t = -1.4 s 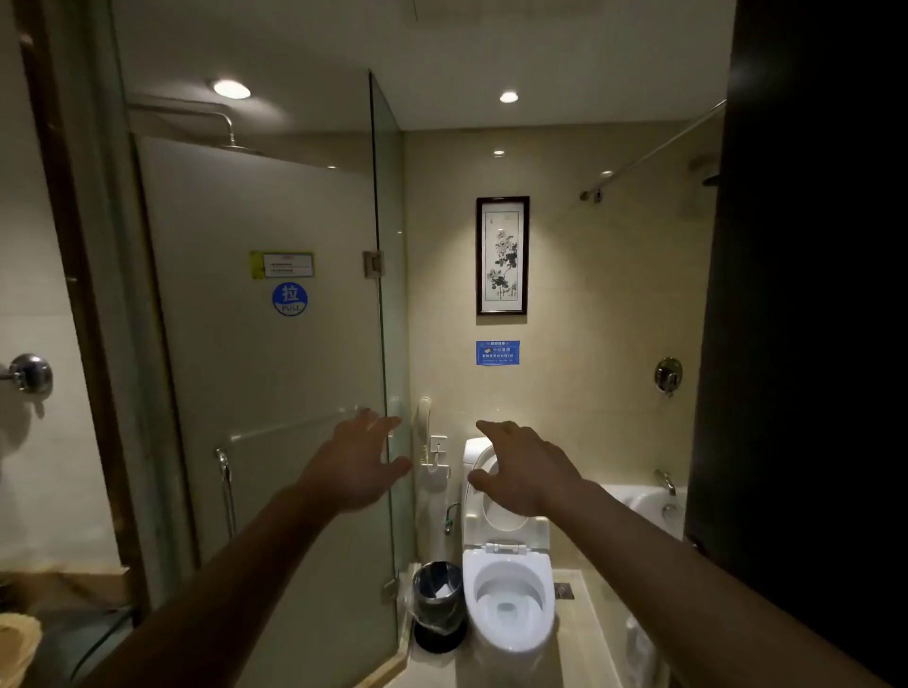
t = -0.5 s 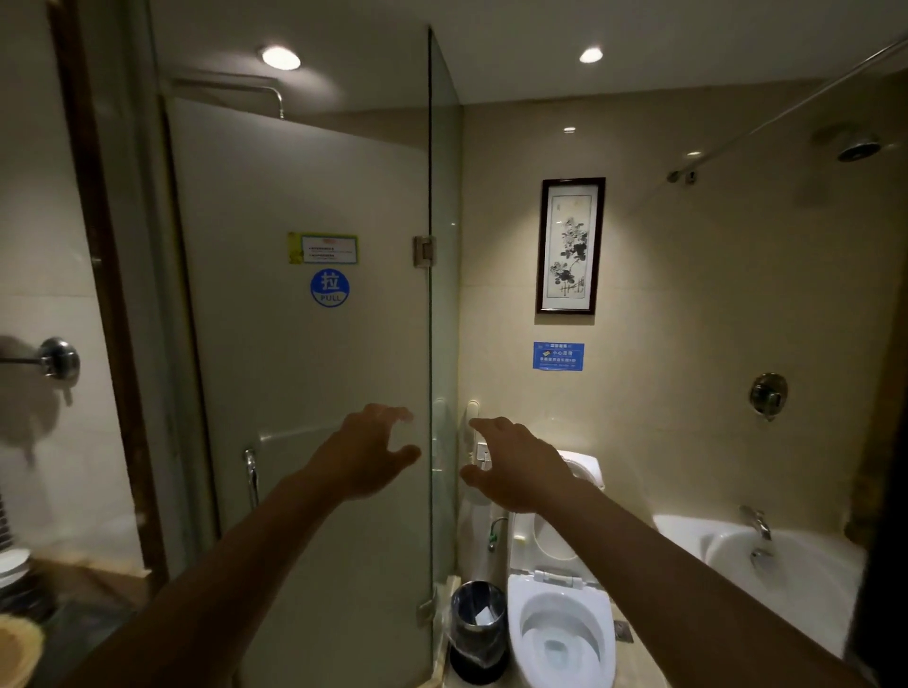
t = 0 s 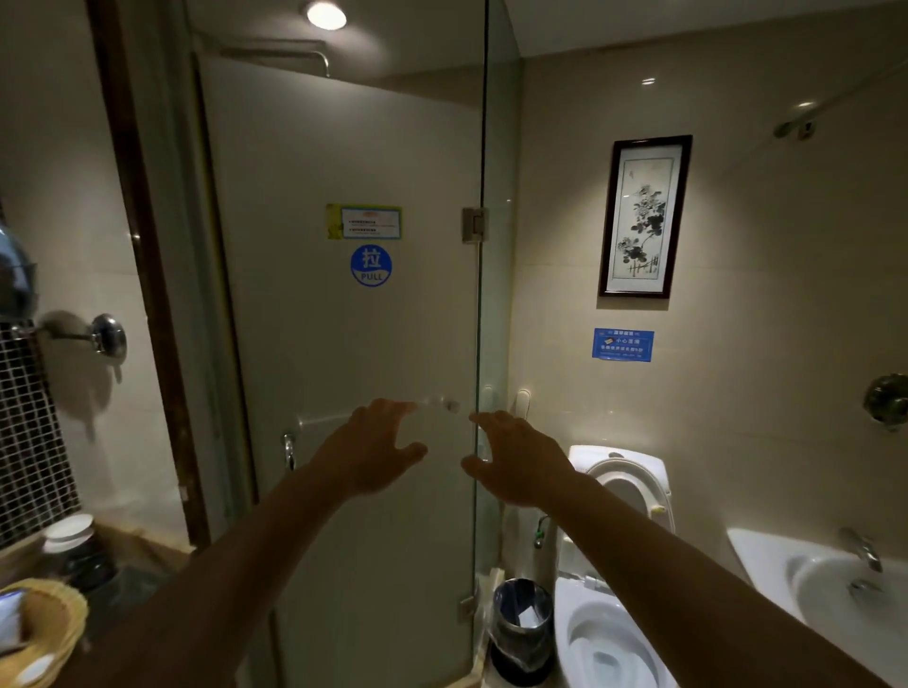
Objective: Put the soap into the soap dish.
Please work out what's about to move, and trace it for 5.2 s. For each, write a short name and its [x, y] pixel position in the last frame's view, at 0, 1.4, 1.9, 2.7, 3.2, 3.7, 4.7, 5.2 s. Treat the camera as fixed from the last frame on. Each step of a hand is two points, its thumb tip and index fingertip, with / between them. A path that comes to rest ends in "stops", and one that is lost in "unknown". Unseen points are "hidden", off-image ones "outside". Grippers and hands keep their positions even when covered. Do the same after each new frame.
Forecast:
left hand: [424, 445]/[411, 400] [133, 435]/[103, 412] outside outside outside outside outside outside
right hand: [460, 455]/[470, 407] [153, 435]/[144, 409] outside outside outside outside outside outside

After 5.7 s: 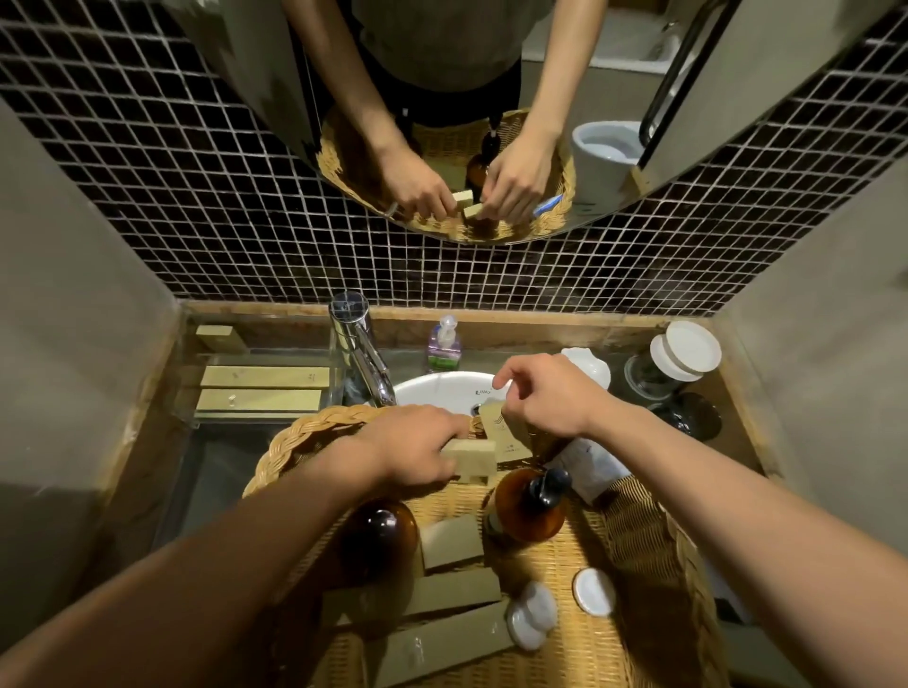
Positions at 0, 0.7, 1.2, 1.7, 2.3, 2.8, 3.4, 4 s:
small beige soap box: [504, 430] [416, 335] [283, 302] [250, 309] [269, 321] [268, 324] [267, 329] [259, 327]
small beige soap box: [470, 457] [335, 343] [220, 312] [223, 316] [246, 326] [255, 332] [256, 334] [249, 336]
left hand: [457, 465]/[459, 449] [333, 327]/[332, 313] [205, 302]/[210, 290] [203, 306]/[213, 288] [234, 317]/[237, 303] [237, 320]/[243, 311] [246, 352]/[254, 336] [262, 357]/[265, 348]
right hand: [509, 403]/[494, 390] [430, 298]/[412, 286] [283, 275]/[261, 254] [254, 303]/[234, 283] [273, 322]/[265, 306] [277, 332]/[262, 309] [272, 333]/[272, 314] [273, 339]/[265, 328]

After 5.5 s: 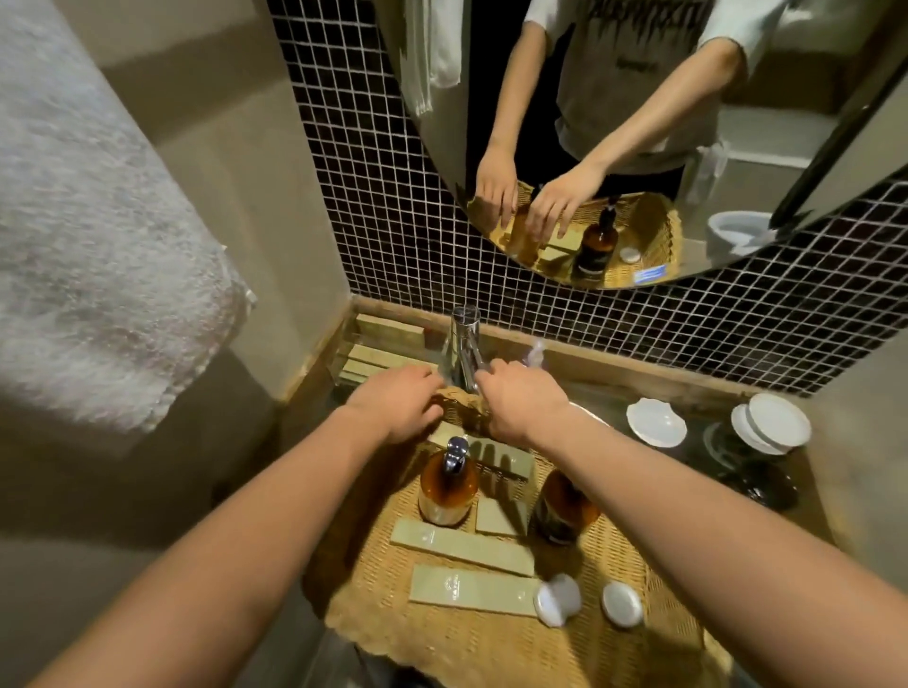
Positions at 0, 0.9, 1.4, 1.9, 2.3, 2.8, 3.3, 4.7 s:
small beige soap box: [502, 516] hidden hidden [493, 383] [496, 348] [468, 331] [404, 303] [438, 333]
left hand: [444, 404]/[445, 380] [475, 430]/[488, 423] [471, 421]/[486, 411] [494, 358]/[501, 359] [495, 332]/[508, 335] [463, 320]/[469, 306] [405, 296]/[411, 290] [429, 337]/[438, 320]
right hand: [489, 415]/[480, 381] [499, 519]/[490, 485] [503, 500]/[496, 475] [515, 384]/[507, 357] [506, 375]/[503, 321] [468, 366]/[470, 303] [443, 324]/[441, 268] [439, 330]/[448, 282]

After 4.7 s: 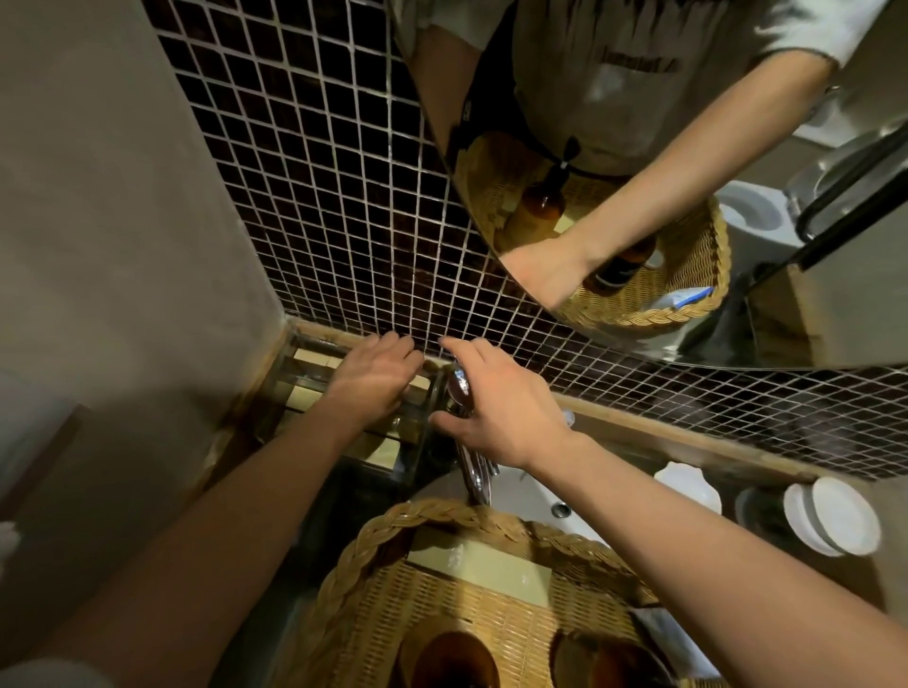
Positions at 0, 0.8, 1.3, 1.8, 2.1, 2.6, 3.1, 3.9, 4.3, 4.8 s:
long beige toiletry box: [480, 566] [480, 566] [480, 566] [480, 566] [480, 566] [484, 575] [480, 563] [435, 500] [395, 449] [354, 421]
left hand: [404, 387]/[416, 361] [402, 394]/[413, 366] [424, 421]/[417, 390] [459, 543]/[454, 500] [472, 564]/[484, 530] [463, 574]/[474, 560] [449, 575]/[462, 543] [419, 547]/[427, 479] [372, 477]/[389, 424] [333, 428]/[348, 395]
right hand: [429, 412]/[442, 333] [437, 423]/[451, 355] [489, 484]/[491, 406] [505, 579]/[495, 500] [502, 588]/[492, 528] [514, 607]/[507, 557] [543, 623]/[519, 557] [477, 539]/[480, 486] [436, 477]/[436, 436] [390, 437]/[386, 403]

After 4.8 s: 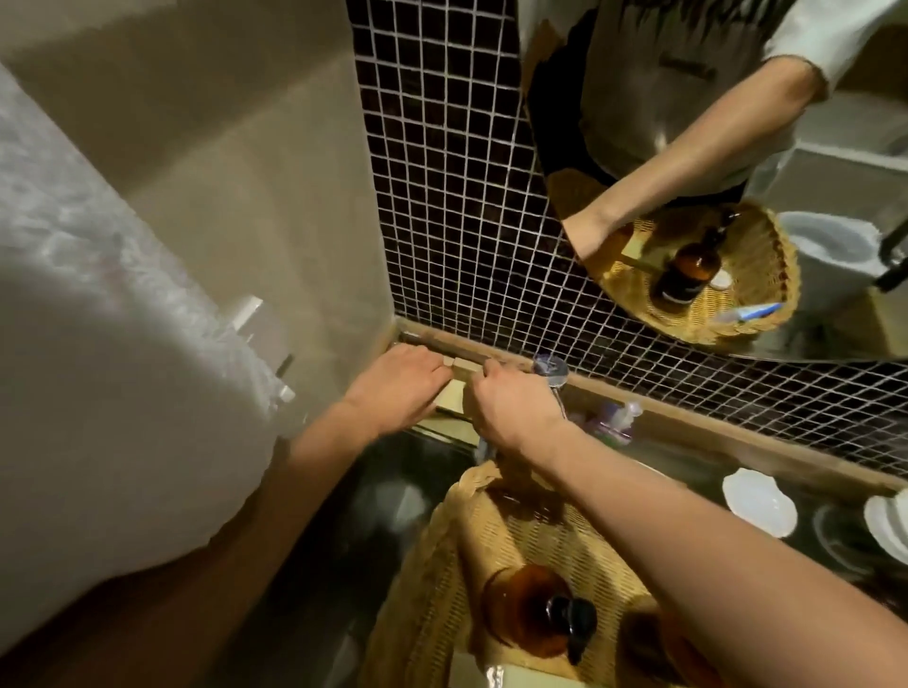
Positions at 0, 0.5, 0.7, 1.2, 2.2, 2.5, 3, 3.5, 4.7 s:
long beige toiletry box: [453, 396] [434, 401] [429, 411] [426, 417] [442, 430] stops
long beige toiletry box: [525, 677] [525, 677] [525, 677] [525, 677] [525, 677] [525, 677] [525, 677] outside outside
left hand: [438, 397]/[450, 373] [421, 412]/[436, 390] [419, 415]/[432, 395] [421, 420]/[423, 405] [517, 456]/[501, 393] [525, 655]/[508, 563] outside/[493, 652] outside outside
right hand: [483, 408]/[480, 381] [462, 410]/[455, 389] [461, 416]/[449, 396] [452, 430]/[444, 410] [567, 480]/[568, 401] [640, 678]/[642, 591] outside/[586, 673] outside/[570, 682] outside

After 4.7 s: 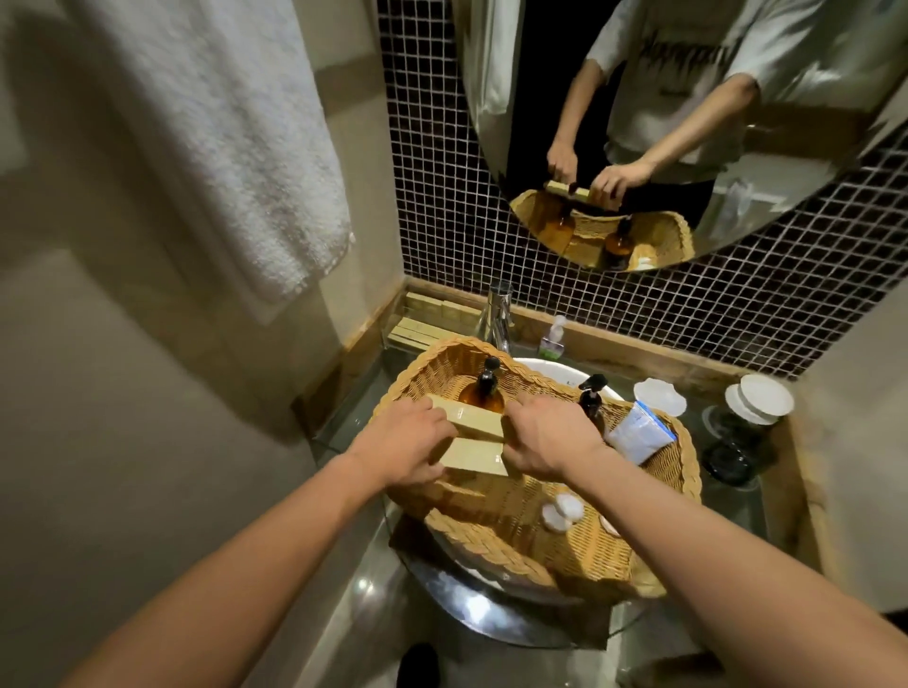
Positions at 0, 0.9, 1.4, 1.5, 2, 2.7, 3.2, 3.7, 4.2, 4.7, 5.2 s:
long beige toiletry box: [470, 417] [489, 271] [444, 262] [439, 267] [425, 274] [425, 291] [424, 298] [419, 305] [426, 313] stops
long beige toiletry box: [472, 457] [477, 304] [436, 302] [432, 310] [434, 331] [438, 338] stops
left hand: [455, 461]/[462, 426] [451, 306]/[459, 280] [414, 304]/[423, 288] [413, 310]/[421, 295] [415, 329]/[425, 313] [409, 335]/[427, 320] [412, 345]/[426, 331] [425, 350]/[430, 343] [422, 338]/[431, 324] stops
right hand: [497, 440]/[509, 416] [521, 292]/[533, 285] [468, 278]/[478, 268] [463, 282]/[471, 272] [447, 283]/[450, 277] [450, 304]/[456, 302] [450, 307]/[452, 303] [447, 314]/[445, 310] [443, 326]/[438, 315] [447, 329]/[441, 326] [447, 337]/[438, 322]

